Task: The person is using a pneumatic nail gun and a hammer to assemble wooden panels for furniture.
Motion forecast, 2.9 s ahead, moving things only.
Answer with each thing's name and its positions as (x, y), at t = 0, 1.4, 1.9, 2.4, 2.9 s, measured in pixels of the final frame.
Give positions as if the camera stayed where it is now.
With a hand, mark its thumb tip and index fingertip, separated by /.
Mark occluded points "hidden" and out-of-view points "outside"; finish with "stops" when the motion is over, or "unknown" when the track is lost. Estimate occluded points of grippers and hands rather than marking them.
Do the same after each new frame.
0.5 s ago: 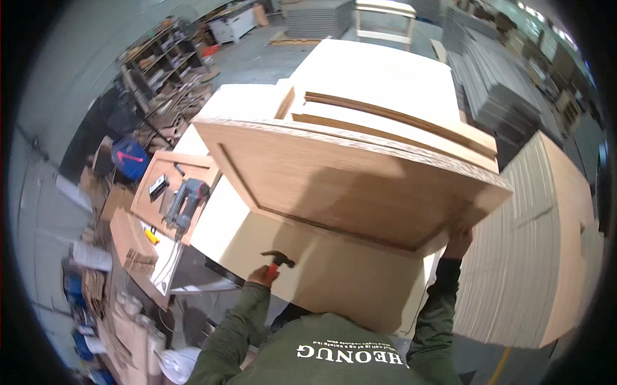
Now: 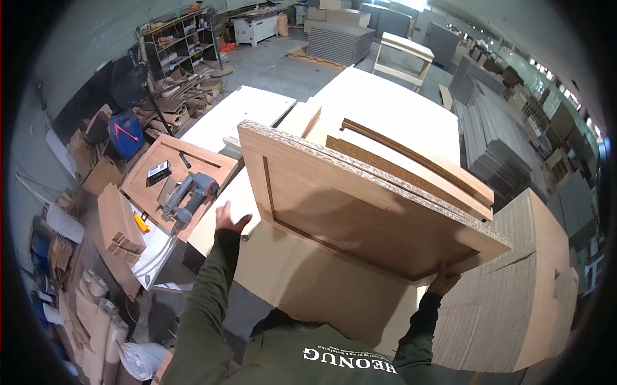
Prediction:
wooden framed panel: (359, 212) (330, 283) (328, 271) (334, 269) (336, 266)
left hand: (250, 219)/(227, 201) (260, 259)/(249, 247) (263, 244)/(252, 223) (341, 239)/(350, 217) (342, 244)/(352, 229)
right hand: (442, 261)/(455, 263) (405, 309)/(417, 313) (389, 270)/(410, 258) (353, 244)/(370, 233) (354, 238)/(368, 226)

